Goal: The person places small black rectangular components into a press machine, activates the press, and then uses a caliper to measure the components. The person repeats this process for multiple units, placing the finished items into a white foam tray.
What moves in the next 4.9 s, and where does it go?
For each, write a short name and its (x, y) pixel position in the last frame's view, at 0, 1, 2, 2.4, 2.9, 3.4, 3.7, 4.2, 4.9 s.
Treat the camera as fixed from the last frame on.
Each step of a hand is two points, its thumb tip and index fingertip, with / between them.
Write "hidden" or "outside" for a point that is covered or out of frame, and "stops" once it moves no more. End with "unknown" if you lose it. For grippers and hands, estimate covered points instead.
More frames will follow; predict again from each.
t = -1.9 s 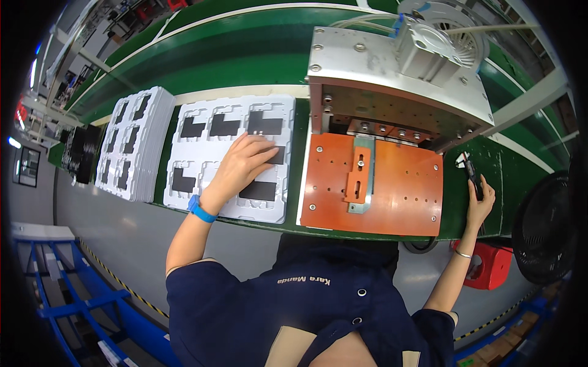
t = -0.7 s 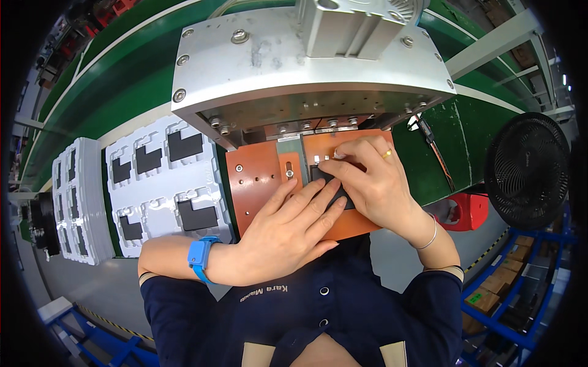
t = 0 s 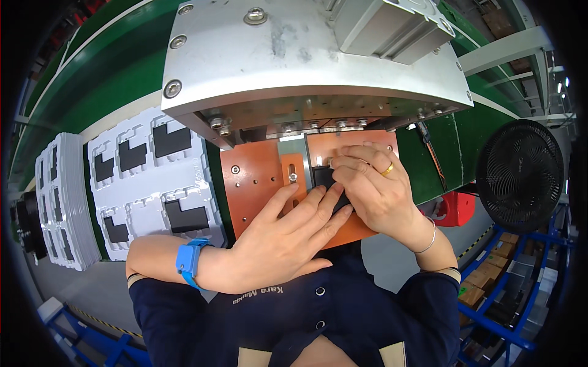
black L-shaped component: (331, 183) (328, 183) (326, 164) (327, 167) (332, 171) (333, 170) (333, 171) (329, 163) (329, 163)
left hand: (325, 261)/(341, 207) (321, 261)/(342, 207) (328, 264)/(332, 189) (329, 264)/(331, 188) unknown
right hand: (344, 183)/(338, 171) (343, 173)/(331, 155) (345, 188)/(345, 166) (344, 189)/(346, 167) (346, 193)/(349, 172) (345, 191)/(351, 170) (346, 190)/(352, 172) (345, 187)/(354, 170) (345, 183)/(357, 167)

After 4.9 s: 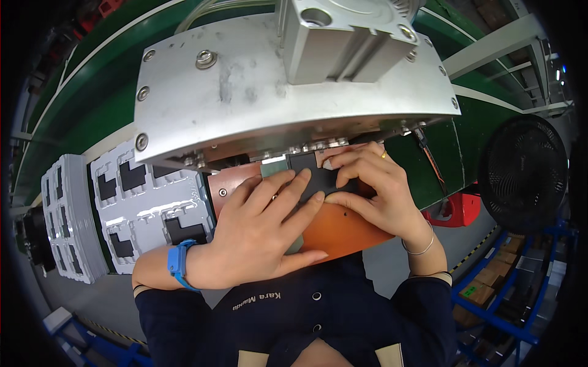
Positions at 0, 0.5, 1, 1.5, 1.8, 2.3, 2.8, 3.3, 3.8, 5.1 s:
black L-shaped component: (316, 179) (338, 193) (321, 256) (288, 200) (289, 200) (291, 204) (290, 203) (288, 202) (288, 203) (152, 239)
digital caliper: (424, 147) (424, 147) (422, 141) (422, 138) (434, 166) (374, 193) (373, 195) (372, 199) (368, 203) (425, 130)
left hand: (318, 253)/(317, 198) (303, 237)/(310, 199) (319, 272)/(326, 251) (306, 199)/(307, 190) (305, 203)/(305, 194) (308, 208)/(306, 195) (304, 209)/(304, 195) (302, 207)/(306, 194) (302, 208)/(305, 195) (157, 254)/(151, 230)
right hand: (334, 198)/(344, 181) (343, 200)/(355, 183) (408, 177)/(415, 158) (426, 152)/(432, 142) (426, 187)/(445, 157) (381, 204)/(398, 177) (380, 205)/(397, 181) (380, 211)/(397, 187) (375, 214)/(393, 190) (425, 139)/(433, 131)

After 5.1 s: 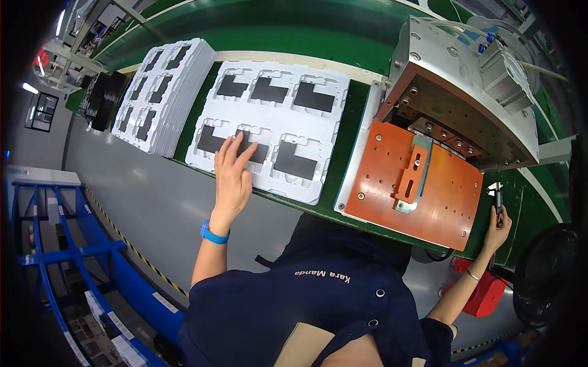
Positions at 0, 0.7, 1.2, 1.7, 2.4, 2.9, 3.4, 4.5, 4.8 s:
black L-shaped component: (295, 162) (304, 168) (382, 203) (464, 197) (432, 197) (421, 195) stops
black L-shaped component: (210, 141) (210, 141) (210, 141) (219, 138) (235, 132) (262, 128) (293, 123) stops
left hand: (243, 168)/(253, 144) (315, 157)/(303, 154) (397, 187)/(361, 179) (233, 122)/(228, 123) (242, 102)/(232, 116) (344, 139)/(341, 124) (387, 250)/(419, 201) (381, 254)/(414, 206) (377, 260)/(417, 205)
right hand: (495, 209)/(503, 206) (496, 212)/(506, 209) (379, 216)/(383, 200) (470, 212)/(479, 194) (428, 219)/(443, 195) (435, 186)/(434, 174) (438, 185)/(441, 168) (439, 193)/(444, 172) (428, 221)/(441, 199)

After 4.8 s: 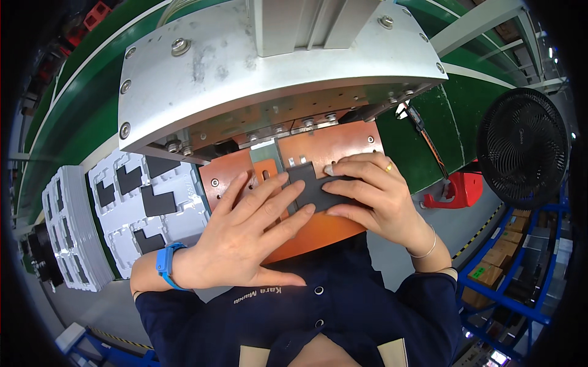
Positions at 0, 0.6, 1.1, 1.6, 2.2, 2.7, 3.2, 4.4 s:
black L-shaped component: (313, 189) (306, 164) (306, 165) (306, 165) (307, 165) (313, 177) (315, 179) (307, 164)
left hand: (302, 282)/(306, 209) (299, 269)/(301, 193) (302, 269)/(301, 196) (303, 264)/(303, 193) (304, 263)/(305, 196) (306, 263)/(306, 199) (305, 266)/(305, 200) (305, 257)/(305, 194)
right hand: (334, 211)/(332, 185) (327, 186)/(327, 166) (326, 188)/(328, 168) (326, 187)/(332, 169) (326, 188)/(337, 170) (327, 192)/(341, 179) (327, 193)/(342, 180) (326, 186)/(345, 172)

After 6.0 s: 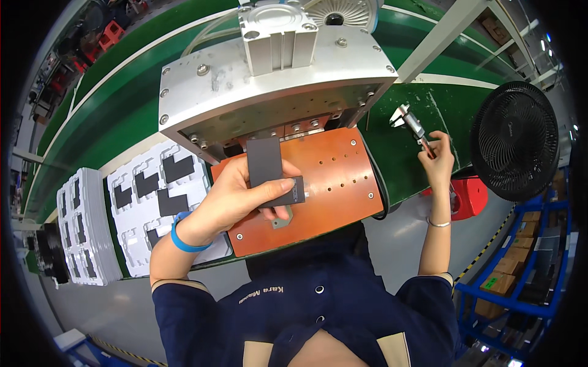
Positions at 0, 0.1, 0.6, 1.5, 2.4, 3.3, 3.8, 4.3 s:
black L-shaped component: (269, 174) (269, 177) (268, 179) (267, 179) (266, 177) (245, 193) (139, 254) (142, 241)
digital caliper: (414, 128) (415, 126) (345, 166) hidden hidden (414, 136) (394, 116) (393, 123)
left hand: (290, 179)/(295, 177) (290, 183)/(294, 181) (288, 188)/(290, 181) (284, 188)/(287, 181) (282, 187)/(286, 178) (259, 211)/(269, 200) (139, 260)/(131, 243) (149, 240)/(138, 235)
right hand: (422, 152)/(426, 138) (419, 159)/(426, 130) (357, 181)/(366, 148) unknown

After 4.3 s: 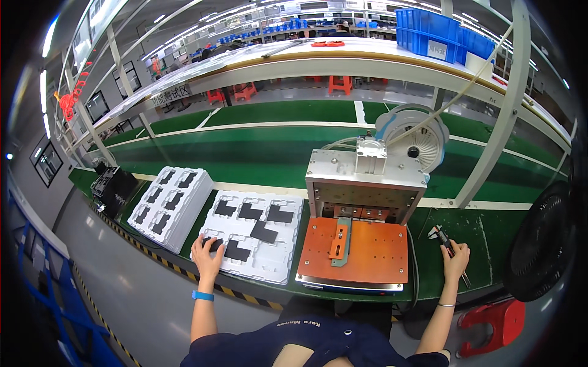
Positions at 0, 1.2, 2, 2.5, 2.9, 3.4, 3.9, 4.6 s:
left hand: (221, 248)/(215, 240) (215, 250)/(197, 227) (218, 248)/(193, 223) (218, 244)/(199, 221) (209, 241)/(201, 229) (208, 242)/(206, 229) (207, 242)/(209, 230) (200, 242)/(201, 226)

